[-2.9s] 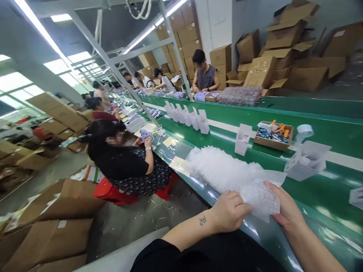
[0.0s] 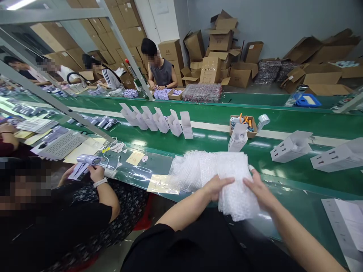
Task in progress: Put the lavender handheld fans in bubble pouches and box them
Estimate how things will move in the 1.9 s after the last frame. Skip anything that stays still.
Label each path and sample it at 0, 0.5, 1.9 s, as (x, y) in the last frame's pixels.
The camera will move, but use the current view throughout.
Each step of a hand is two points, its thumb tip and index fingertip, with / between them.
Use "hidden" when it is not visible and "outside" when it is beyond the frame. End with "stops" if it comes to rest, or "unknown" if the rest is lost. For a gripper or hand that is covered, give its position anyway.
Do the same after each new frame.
stack of bubble pouches: (236, 185) (215, 170) (211, 168)
left hand: (234, 184)/(233, 177) (208, 174)/(202, 168) (216, 185)/(217, 184)
right hand: (247, 177)/(252, 167) (220, 168)/(226, 160) (225, 180)/(227, 166)

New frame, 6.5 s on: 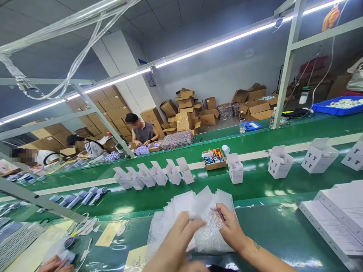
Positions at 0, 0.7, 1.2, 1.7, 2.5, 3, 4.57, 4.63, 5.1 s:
single bubble pouch: (205, 215) (200, 193) (196, 200) (166, 206) (124, 236) (115, 242) (175, 205) (183, 204) (196, 219)
white box with wrapped fan: (235, 169) (235, 169) (245, 164) (250, 165) (260, 167) stops
open white box: (185, 172) (185, 172) (185, 172) (185, 172) (190, 169) (191, 172) (280, 204) stops
open white box: (173, 173) (173, 173) (173, 173) (173, 173) (173, 173) (180, 177) (266, 208) stops
right hand: (214, 214)/(210, 213) (236, 185)/(248, 175) (239, 169)/(253, 168) unknown

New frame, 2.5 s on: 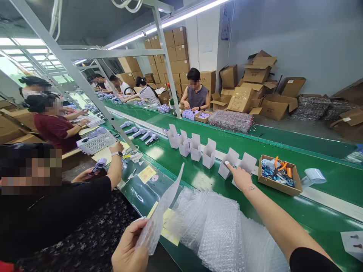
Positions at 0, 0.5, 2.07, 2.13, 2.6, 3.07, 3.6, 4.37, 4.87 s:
single bubble pouch: (161, 212) (152, 211) (237, 243) (251, 252) outside outside outside (189, 235) (177, 238)
open white box: (245, 171) (244, 175) outside stops
open white box: (227, 165) (228, 172) outside stops
left hand: (152, 229)/(145, 222) (142, 225)/(140, 219) (220, 252)/(224, 243) (228, 260)/(232, 251) outside outside outside outside/(185, 267) outside/(167, 263)
right hand: (238, 174)/(228, 164) (234, 177)/(235, 179) outside outside outside/(262, 261) outside outside/(276, 264) (259, 267)/(268, 251) outside/(281, 262)

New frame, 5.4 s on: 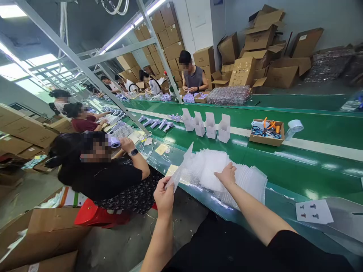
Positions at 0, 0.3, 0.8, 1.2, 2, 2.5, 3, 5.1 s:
stack of bubble pouches: (214, 169) (215, 169) (212, 168) (227, 168) (273, 201) (269, 193) stops
single bubble pouch: (180, 169) (176, 166) (172, 163) (171, 160) (231, 175) (234, 177) (239, 178) (235, 182)
left hand: (172, 183)/(171, 177) (170, 177)/(168, 175) (170, 172)/(168, 170) (173, 171)/(169, 170) (226, 182)/(226, 179) (221, 188)/(223, 184) (228, 190)/(233, 185) (206, 164)/(204, 161)
right hand: (215, 173)/(229, 163) (218, 170)/(230, 163) (219, 162)/(222, 162) (235, 171)/(233, 168) (262, 211)/(279, 210) (266, 203)/(275, 197) (264, 208)/(267, 194) (243, 182)/(245, 176)

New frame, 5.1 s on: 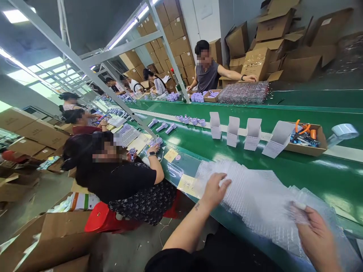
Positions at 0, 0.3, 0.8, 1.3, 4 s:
single bubble pouch: (272, 208) (267, 196) (260, 195) (275, 199) (267, 178)
open white box: (252, 135) (252, 135) (252, 135) (252, 135) outside
left hand: (232, 184)/(228, 178) (271, 226)/(265, 201) (255, 192)/(256, 190) (268, 205)/(265, 201) (265, 189)/(259, 182)
right hand: (286, 211)/(285, 201) (277, 212)/(274, 201) (316, 237)/(326, 224) (299, 220)/(302, 213) unknown

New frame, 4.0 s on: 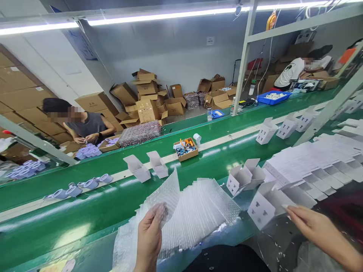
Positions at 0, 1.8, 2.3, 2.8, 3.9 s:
single bubble pouch: (163, 198) hidden hidden hidden (185, 225)
open white box: (158, 165) (164, 162) (160, 162) (164, 177) (165, 183)
open white box: (138, 169) (138, 169) (150, 168) (152, 185) (151, 189)
right hand: (286, 213)/(283, 211) (156, 168)/(157, 166) (151, 164)/(154, 165) (157, 178)/(161, 180) (195, 237)/(188, 211)

